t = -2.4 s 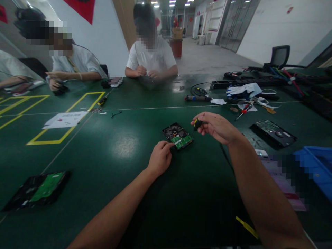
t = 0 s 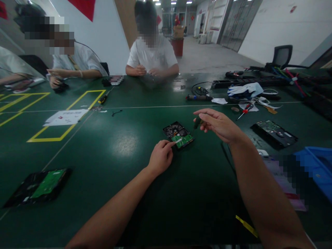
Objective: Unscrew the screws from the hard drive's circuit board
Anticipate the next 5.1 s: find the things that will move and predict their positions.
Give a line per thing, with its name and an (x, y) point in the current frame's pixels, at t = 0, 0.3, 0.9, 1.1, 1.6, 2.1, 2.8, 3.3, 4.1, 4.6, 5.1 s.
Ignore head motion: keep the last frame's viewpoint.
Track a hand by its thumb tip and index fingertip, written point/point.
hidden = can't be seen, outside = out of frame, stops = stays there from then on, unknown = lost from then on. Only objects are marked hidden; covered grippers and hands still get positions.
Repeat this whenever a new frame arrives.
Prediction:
right hand: (199, 116)/(196, 115) (200, 118)/(201, 120) (197, 116)/(196, 116) (199, 115)/(195, 112) (197, 119)/(194, 119) (198, 117)/(197, 113) (198, 117)/(200, 119) (198, 118)/(194, 120) (200, 116)/(204, 118) (198, 118)/(193, 120) (198, 116)/(193, 115)

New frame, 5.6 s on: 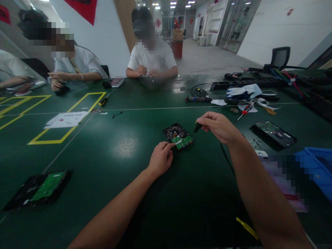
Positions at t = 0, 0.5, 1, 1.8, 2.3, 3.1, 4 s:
right hand: (197, 120)/(200, 122) (195, 119)/(190, 121) (196, 119)/(193, 118) (194, 119)/(192, 122) (196, 120)/(192, 119) (198, 118)/(196, 118) (195, 120)/(195, 120)

